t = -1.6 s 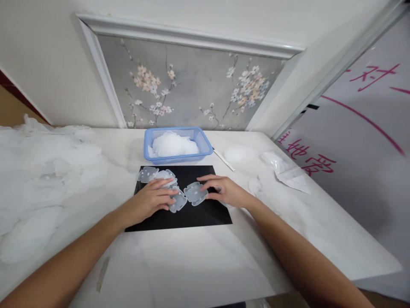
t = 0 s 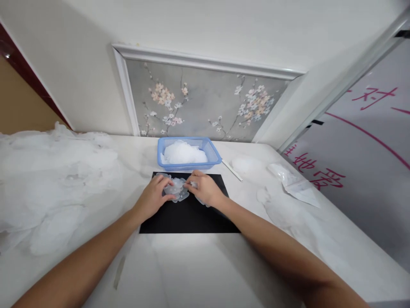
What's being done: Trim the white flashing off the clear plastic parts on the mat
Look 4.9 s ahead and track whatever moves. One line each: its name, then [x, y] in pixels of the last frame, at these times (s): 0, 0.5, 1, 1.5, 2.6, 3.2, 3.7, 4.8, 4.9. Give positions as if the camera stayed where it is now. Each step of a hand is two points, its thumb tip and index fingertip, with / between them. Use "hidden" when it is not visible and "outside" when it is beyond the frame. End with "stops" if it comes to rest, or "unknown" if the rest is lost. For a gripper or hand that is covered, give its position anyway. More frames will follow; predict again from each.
clear plastic part: [201, 197] [220, 196] [220, 199] [217, 202] hidden [213, 206] [223, 197] stops
clear plastic part: [177, 191] [180, 192] [178, 188] [179, 188] [178, 191] [189, 193] [200, 185] stops
clear plastic part: [180, 183] [199, 182] [201, 186] [204, 196] hidden hidden hidden hidden hidden
clear plastic part: [164, 177] [164, 177] hidden hidden [165, 185] [169, 186] [173, 181] stops
left hand: [175, 195]/[173, 187] [176, 181]/[173, 189] [165, 174]/[175, 177] [163, 172]/[177, 177] [166, 186]/[168, 177] [166, 178]/[167, 179] [173, 183]/[172, 174] [170, 176]/[169, 175] [170, 176]/[169, 175]
right hand: [185, 185]/[185, 187] [205, 187]/[203, 181] [207, 188]/[205, 185] [203, 190]/[204, 190] [222, 175]/[221, 172] [193, 190]/[199, 193] [208, 182]/[205, 184] [209, 180]/[209, 185] [209, 180]/[209, 185]

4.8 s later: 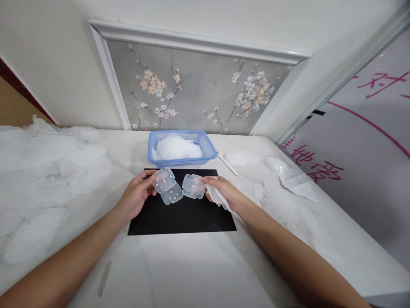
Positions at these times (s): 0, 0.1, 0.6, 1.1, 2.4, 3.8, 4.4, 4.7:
clear plastic part: [217, 196] [217, 196] [218, 195] [213, 210] hidden hidden hidden hidden
clear plastic part: [193, 186] [194, 187] [189, 200] [189, 202] hidden hidden hidden hidden
clear plastic part: [164, 180] [164, 181] [166, 194] [166, 194] [163, 185] [188, 181] stops
clear plastic part: hidden hidden hidden hidden hidden [167, 198] [165, 184] [165, 183]
left hand: [159, 175]/[159, 174] [159, 175]/[159, 174] [163, 182]/[165, 180] [162, 181]/[162, 175] [161, 183]/[160, 171] [162, 195]/[163, 184] [160, 184]/[161, 183] [160, 184]/[161, 187]
right hand: [202, 178]/[202, 183] [201, 178]/[202, 183] [202, 193]/[197, 186] [192, 197]/[194, 194] [185, 154]/[179, 155] [199, 164]/[190, 171] stops

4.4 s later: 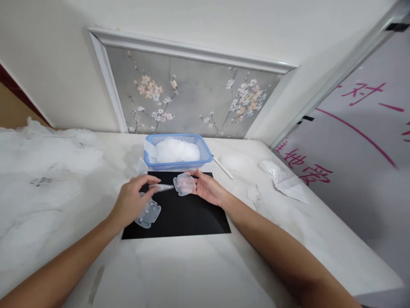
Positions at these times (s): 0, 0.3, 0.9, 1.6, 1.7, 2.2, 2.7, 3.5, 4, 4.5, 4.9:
clear plastic part: [184, 184] [184, 184] [185, 185] [184, 185] [184, 185] [184, 185] [187, 189] [197, 198] [203, 204] [208, 206] [207, 206]
clear plastic part: [161, 187] [161, 186] [167, 197] [166, 197] [166, 197] [165, 197] [165, 199] [136, 205] [154, 202] [159, 191] [160, 191]
clear plastic part: [148, 214] [148, 214] [148, 214] [148, 214] [148, 214] [148, 214] [148, 214] [145, 221] [181, 189] [182, 192] [181, 193]
left hand: [156, 187]/[157, 186] [156, 187]/[156, 190] [164, 193]/[165, 179] [163, 197]/[167, 181] [163, 198]/[166, 181] [162, 198]/[166, 182] [166, 196]/[167, 182] [129, 213]/[142, 194] [155, 198]/[155, 193] [153, 195]/[159, 176] [149, 200]/[160, 177]
right hand: [195, 167]/[187, 174] [195, 167]/[186, 174] [190, 178]/[188, 177] [194, 168]/[187, 176] [195, 168]/[187, 176] [195, 169]/[188, 176] [192, 178]/[194, 182] [150, 232]/[148, 224] [186, 190]/[186, 189] [190, 194]/[183, 190] [190, 194]/[183, 191]

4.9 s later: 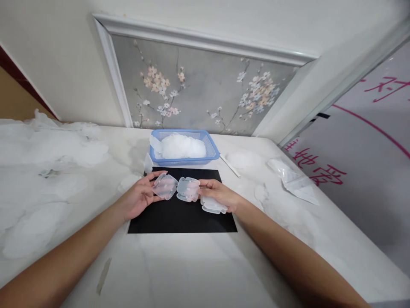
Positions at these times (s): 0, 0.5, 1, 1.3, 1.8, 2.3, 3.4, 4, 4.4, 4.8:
clear plastic part: [213, 204] [213, 205] [209, 211] [203, 212] [204, 213] [212, 217] [188, 141] hidden hidden hidden
clear plastic part: [165, 187] [166, 188] [165, 190] [169, 185] [135, 184] [161, 193] [173, 199] [168, 184] [175, 192] [169, 190]
clear plastic part: [188, 189] [194, 197] [187, 197] [187, 195] [182, 195] [200, 208] hidden hidden hidden hidden
left hand: [155, 195]/[165, 172] [152, 198]/[166, 174] [151, 200]/[166, 175] [165, 210]/[177, 177] [140, 183]/[139, 174] [168, 183]/[166, 181] [173, 201]/[176, 178] [168, 182]/[167, 172] [173, 202]/[179, 179] [166, 194]/[173, 176]
right hand: [196, 191]/[188, 187] [196, 191]/[197, 193] [190, 192]/[201, 195] [187, 193]/[188, 192] [189, 193]/[189, 192] [187, 191]/[198, 198] [191, 118]/[191, 132] [195, 250]/[183, 218] [195, 200]/[189, 189] [191, 178]/[195, 178]

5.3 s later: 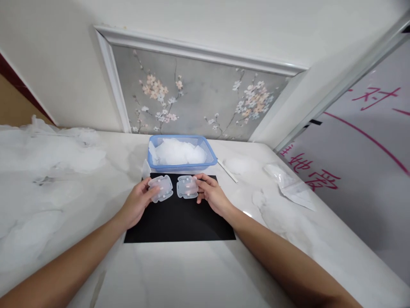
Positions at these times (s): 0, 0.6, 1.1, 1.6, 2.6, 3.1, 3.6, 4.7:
left hand: [163, 187]/[161, 185] [152, 203]/[162, 174] [158, 203]/[167, 179] [164, 189]/[164, 184] [152, 173]/[168, 180] [151, 174]/[168, 180] [151, 173]/[168, 180] [158, 185]/[161, 194]
right hand: [195, 179]/[194, 180] [195, 185]/[190, 176] [195, 192]/[189, 183] [197, 178]/[192, 178] [203, 170]/[193, 178] [197, 180]/[200, 181] [202, 172]/[193, 178] [188, 150]/[192, 146]

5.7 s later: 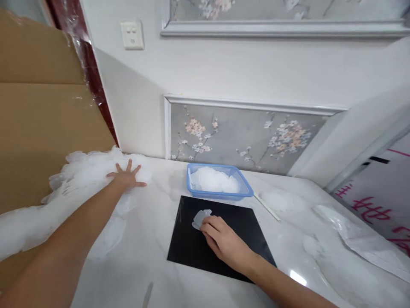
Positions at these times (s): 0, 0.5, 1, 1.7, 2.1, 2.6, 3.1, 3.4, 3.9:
clear plastic part: [202, 219] [222, 216] [229, 213] [233, 207] [232, 209] [236, 207] [237, 209] stops
clear plastic part: hidden hidden hidden [243, 242] [243, 242] [243, 242] [241, 239] [237, 242] [216, 207]
clear plastic part: hidden hidden hidden [207, 235] [205, 233] [186, 225] [186, 225] [186, 225] hidden
right hand: [206, 232]/[197, 233] [228, 223]/[221, 225] [237, 211]/[234, 213] [241, 209]/[242, 203] [240, 212]/[241, 201] [246, 211]/[247, 199] [248, 210]/[248, 203] stops

